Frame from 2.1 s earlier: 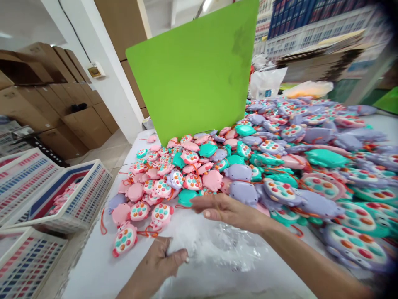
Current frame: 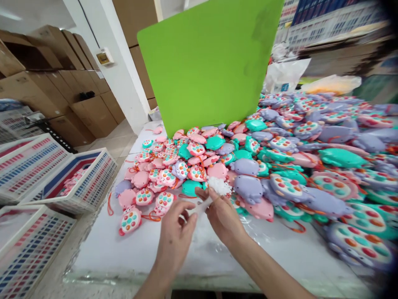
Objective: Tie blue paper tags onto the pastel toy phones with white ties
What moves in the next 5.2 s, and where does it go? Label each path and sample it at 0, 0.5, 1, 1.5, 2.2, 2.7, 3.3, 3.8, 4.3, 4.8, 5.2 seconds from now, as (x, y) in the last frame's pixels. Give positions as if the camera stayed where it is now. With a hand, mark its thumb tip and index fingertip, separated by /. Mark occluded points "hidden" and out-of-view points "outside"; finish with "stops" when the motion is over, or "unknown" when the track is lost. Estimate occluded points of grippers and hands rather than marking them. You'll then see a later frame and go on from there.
bundle of white ties: (210, 197) (218, 192) (218, 193) (199, 199) (193, 221) (191, 205) (191, 218) (184, 234) (178, 217) (174, 220) (168, 217)
thin brown rubber band: hidden hidden hidden hidden hidden hidden (174, 218) (164, 219) (166, 220) (170, 217) (167, 217)
left hand: (196, 217)/(199, 214) (205, 228)/(206, 226) (195, 237)/(197, 247) (166, 232)/(167, 246) (179, 235)/(181, 234) (190, 223)/(192, 231) (169, 227)/(164, 241) (148, 220)/(149, 224) (163, 233)/(177, 252) (177, 218)/(179, 230) (177, 216)/(177, 226)
right hand: (207, 186)/(208, 192) (210, 184)/(213, 190) (209, 187)/(209, 192) (195, 201)/(191, 218) (181, 207)/(188, 225) (186, 197)/(184, 206) (185, 207)/(197, 218) (174, 210)/(183, 222) (171, 211)/(184, 223) (173, 224)/(174, 225) (175, 228)/(168, 219)

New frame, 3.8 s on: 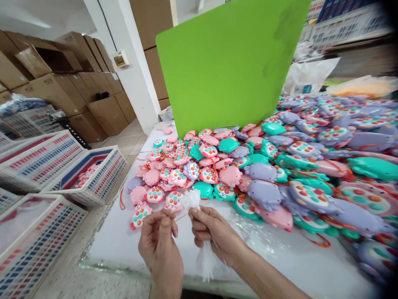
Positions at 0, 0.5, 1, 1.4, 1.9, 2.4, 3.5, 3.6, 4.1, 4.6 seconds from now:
bundle of white ties: (200, 233) (196, 215) (190, 218) (183, 215) (184, 220) (187, 228) (188, 210) (192, 214) (195, 227) (200, 227)
thin brown rubber band: (182, 216) (183, 217) (186, 215) (182, 215) (179, 215) (177, 227) (187, 209) (193, 211) (198, 215) (203, 219)
left hand: (167, 215)/(166, 219) (182, 229)/(194, 249) (193, 216)/(194, 228) (193, 214)/(192, 224) (184, 213)/(186, 221) (181, 222)/(176, 230) (190, 211)/(192, 223) (195, 218)/(197, 231) (200, 220)/(203, 229) (201, 220)/(204, 225)
right hand: (191, 208)/(199, 220) (190, 209)/(201, 222) (189, 221)/(190, 223) (190, 225)/(183, 217) (195, 238)/(189, 217) (204, 242)/(193, 232) (206, 244)/(198, 233) (206, 228)/(201, 221) (204, 220)/(199, 217) (208, 225)/(206, 231)

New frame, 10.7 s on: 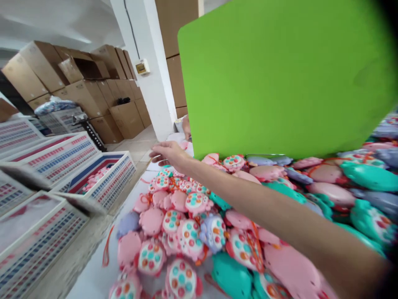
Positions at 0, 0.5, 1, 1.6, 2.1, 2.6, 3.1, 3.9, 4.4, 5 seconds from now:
right hand: (156, 152)/(154, 153) outside unknown

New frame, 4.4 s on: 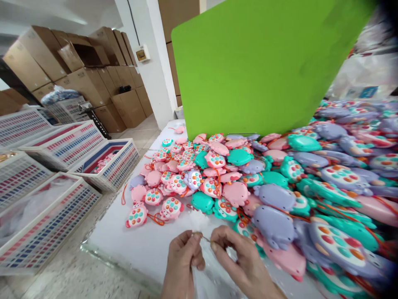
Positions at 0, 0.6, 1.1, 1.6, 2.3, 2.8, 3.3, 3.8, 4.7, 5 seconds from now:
bundle of white ties: (198, 249) (196, 257) (191, 259) (199, 259) (197, 261) (198, 264) (198, 266) (199, 267) (196, 267) (196, 262)
thin brown rubber band: (204, 238) (199, 244) (191, 236) (200, 243) (198, 240) (196, 238) (199, 240) (207, 237) (200, 268) (204, 234)
left hand: (202, 233)/(201, 240) (193, 235)/(197, 244) (191, 234)/(197, 236) (197, 237)/(201, 258) (199, 243)/(201, 248) (202, 243)/(203, 251) (202, 244)/(201, 255) (203, 243)/(193, 253) (196, 242)/(194, 251) (193, 238)/(194, 243)
right hand: (214, 242)/(214, 251) (207, 255)/(201, 251) (211, 245)/(205, 243) (199, 234)/(203, 248) (205, 235)/(202, 237) (211, 238)/(208, 235) (207, 240)/(207, 251) (225, 234)/(221, 239) (212, 273)/(208, 291) (224, 254)/(214, 237)

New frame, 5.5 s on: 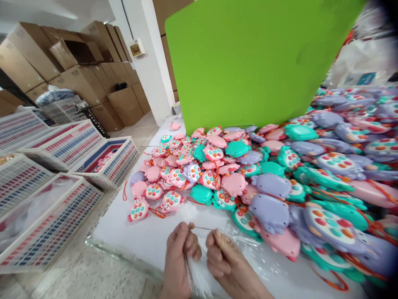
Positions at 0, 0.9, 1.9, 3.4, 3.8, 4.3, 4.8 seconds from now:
bundle of white ties: (193, 248) (210, 251) (189, 246) (168, 244) stops
thin brown rubber band: (203, 228) hidden (191, 231) (174, 241) stops
clear plastic bag: (258, 257) (258, 257) (258, 257) (223, 244) (229, 244) (224, 240) (226, 246)
left hand: (188, 224)/(194, 228) (201, 247)/(199, 266) (186, 223)/(187, 242) (213, 233)/(221, 237) (214, 228)/(214, 235) (206, 232)/(208, 237) (210, 259)/(214, 252)
right hand: (217, 232)/(211, 244) (215, 249)/(200, 230) (191, 241)/(193, 249) (230, 246)/(227, 243) (240, 244)/(240, 238) (234, 252)/(229, 242) (234, 248)/(231, 252)

